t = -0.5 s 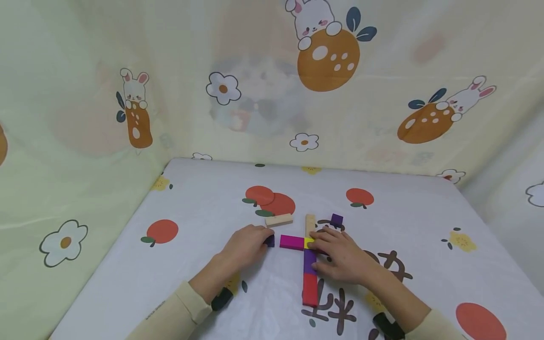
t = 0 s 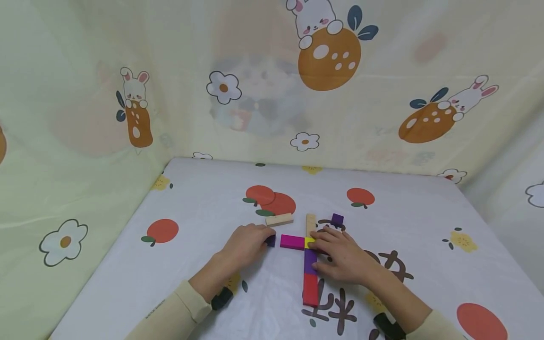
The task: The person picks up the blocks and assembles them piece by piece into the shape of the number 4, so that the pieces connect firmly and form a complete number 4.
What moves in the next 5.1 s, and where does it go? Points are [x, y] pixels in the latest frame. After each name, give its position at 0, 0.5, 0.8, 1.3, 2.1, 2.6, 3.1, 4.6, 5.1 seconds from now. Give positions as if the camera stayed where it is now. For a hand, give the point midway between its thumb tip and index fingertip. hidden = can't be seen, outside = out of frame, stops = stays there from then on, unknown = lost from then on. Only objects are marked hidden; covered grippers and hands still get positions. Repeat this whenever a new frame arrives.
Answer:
left hand: [280, 238] [281, 238] [281, 238] [283, 237] [284, 236] [283, 237] [283, 236] [290, 237] [291, 244]

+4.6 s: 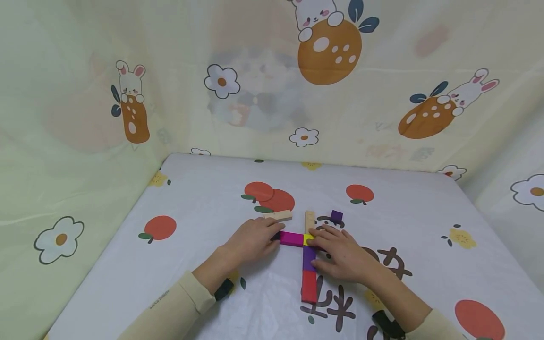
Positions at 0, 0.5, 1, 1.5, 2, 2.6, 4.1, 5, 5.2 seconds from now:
left hand: [290, 233] [291, 240] [292, 247] stops

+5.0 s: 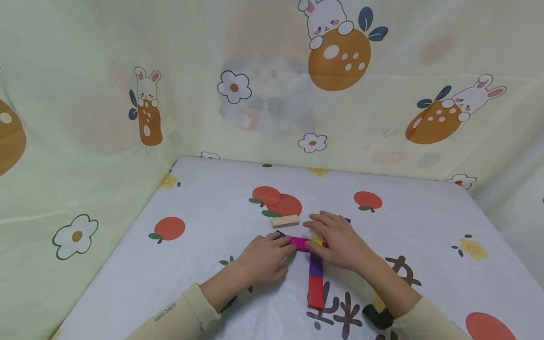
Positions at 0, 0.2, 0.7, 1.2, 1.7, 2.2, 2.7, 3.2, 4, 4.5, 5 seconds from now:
right hand: [312, 233] [312, 231] [307, 227] [303, 223] [298, 217] [296, 212] [294, 209] [293, 209] [289, 212] [288, 215] [287, 219]

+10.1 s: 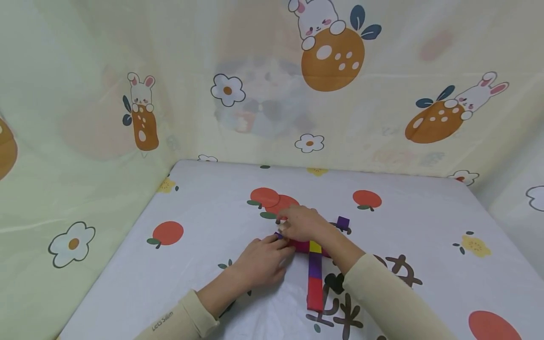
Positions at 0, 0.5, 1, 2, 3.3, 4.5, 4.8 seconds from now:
right hand: [289, 224] [288, 226] [286, 226] [288, 224] [299, 212] [308, 210] [312, 211]

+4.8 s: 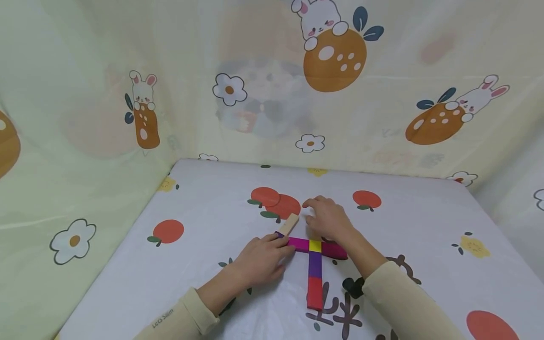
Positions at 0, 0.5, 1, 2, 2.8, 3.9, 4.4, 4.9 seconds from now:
small purple cube: hidden hidden hidden hidden [339, 220] [327, 211] [319, 209] [313, 209]
right hand: [313, 211] [319, 211] [329, 213] [338, 216] [343, 219] [331, 208] [325, 206] [318, 205]

